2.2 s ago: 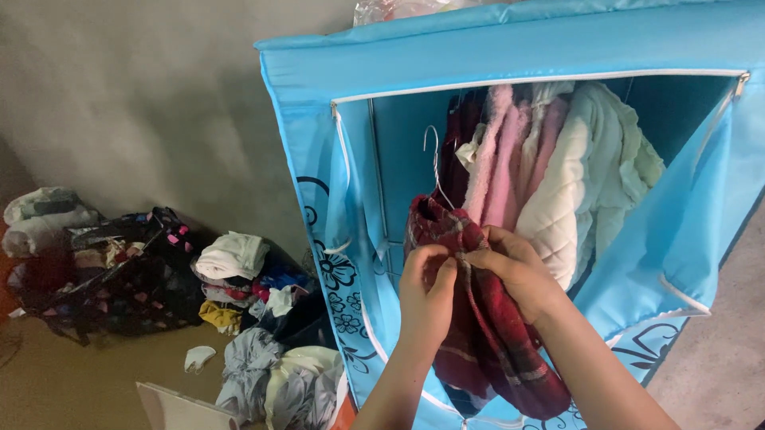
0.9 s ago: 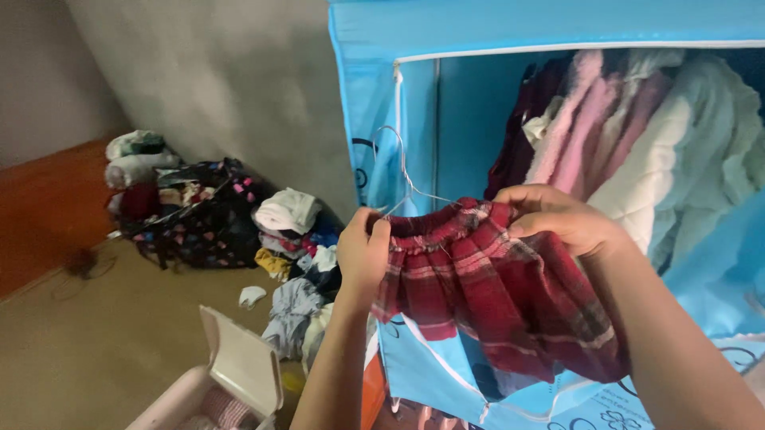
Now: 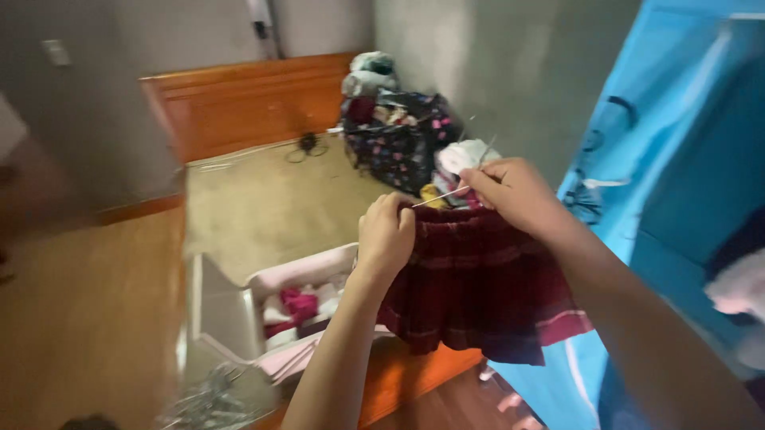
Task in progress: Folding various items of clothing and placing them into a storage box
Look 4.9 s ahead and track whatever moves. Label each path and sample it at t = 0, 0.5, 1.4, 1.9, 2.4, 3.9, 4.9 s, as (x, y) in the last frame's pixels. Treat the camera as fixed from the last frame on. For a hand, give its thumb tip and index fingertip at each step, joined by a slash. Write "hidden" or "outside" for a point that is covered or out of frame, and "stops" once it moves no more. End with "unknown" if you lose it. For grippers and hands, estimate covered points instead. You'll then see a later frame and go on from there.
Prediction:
red plaid skirt: (476, 281) (346, 295) (193, 368) (122, 418) (150, 387) (126, 396) outside
metal wire hanger: (471, 188) (348, 217) (175, 272) (195, 313) (228, 355) hidden hidden
left hand: (407, 209)/(408, 206) (246, 254)/(263, 250) (92, 389)/(105, 379) (113, 414)/(118, 405) (131, 407)/(134, 401) outside outside
right hand: (466, 177)/(474, 198) (344, 209)/(347, 227) (168, 254)/(163, 266) (186, 289)/(182, 298) (235, 353)/(238, 357) (121, 359)/(91, 357) outside

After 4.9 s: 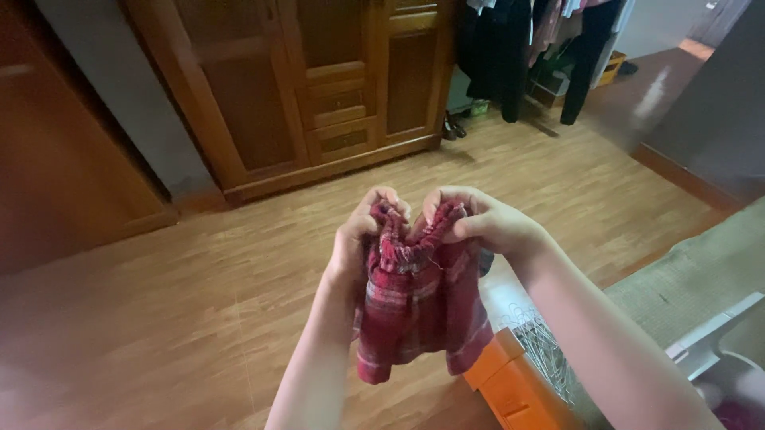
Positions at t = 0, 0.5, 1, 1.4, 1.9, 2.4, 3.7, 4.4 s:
red plaid skirt: (421, 296) (431, 292) (430, 285) (444, 295) (446, 298) (451, 304) stops
left hand: (378, 228)/(394, 201) (396, 224)/(410, 227) (424, 270)/(369, 209) (423, 269)/(393, 239) (437, 287)/(403, 234) (449, 293)/(418, 238) (449, 257)/(434, 235) (453, 278)/(437, 252)
right hand: (457, 233)/(432, 220) (449, 231)/(443, 215) (441, 241)/(440, 228) (437, 249)/(439, 234) (447, 272)/(435, 246) (468, 271)/(457, 211) (459, 265)/(451, 240) (467, 291)/(444, 216)

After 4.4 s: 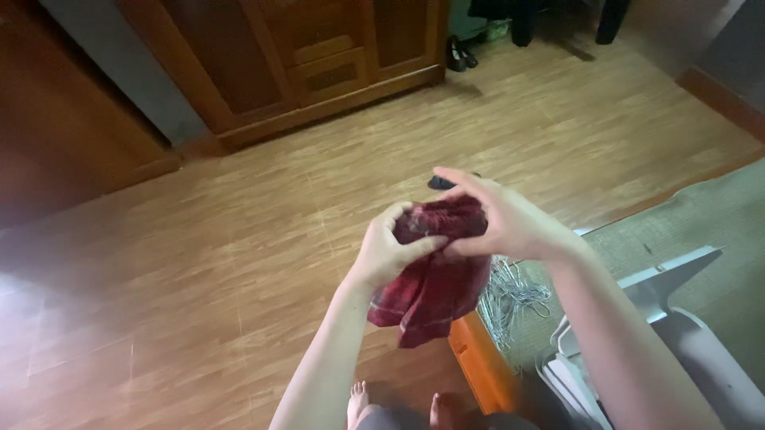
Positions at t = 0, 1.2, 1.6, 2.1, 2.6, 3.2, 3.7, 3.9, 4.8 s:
red plaid skirt: (433, 270) (397, 225) (403, 231) (420, 237) (418, 232) (411, 220) (406, 222) (413, 222) (389, 210)
left hand: (440, 240)/(429, 212) (357, 247)/(384, 232) (343, 251)/(376, 224) (357, 243)/(396, 229) (360, 245)/(396, 223) (338, 248)/(376, 217) (355, 249)/(387, 219) (353, 248)/(385, 216) (404, 232)/(409, 211)
right hand: (452, 254)/(435, 174) (385, 296)/(385, 235) (386, 286)/(376, 230) (393, 265)/(406, 244) (397, 254)/(406, 235) (390, 291)/(393, 217) (392, 284)/(396, 212) (384, 286)/(392, 215) (408, 268)/(428, 191)

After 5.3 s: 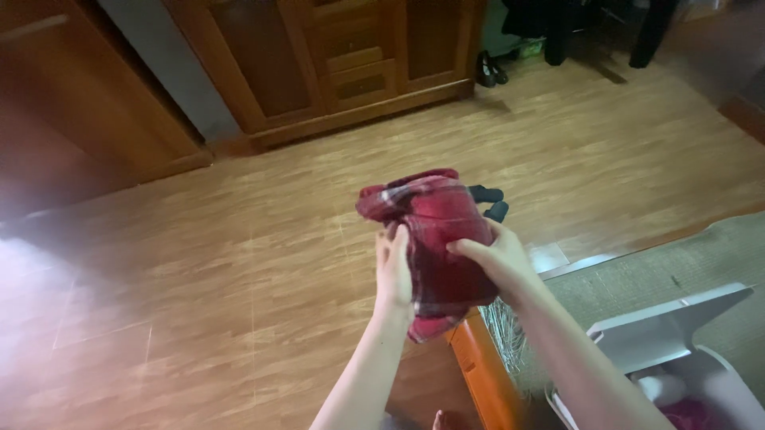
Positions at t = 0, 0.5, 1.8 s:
red plaid skirt: (436, 248) (445, 276) (466, 294)
left hand: (398, 229)/(390, 218) (432, 213)/(426, 194) (454, 292)/(445, 221)
right hand: (452, 247)/(455, 226) (456, 270)/(453, 240) (476, 281)/(452, 228)

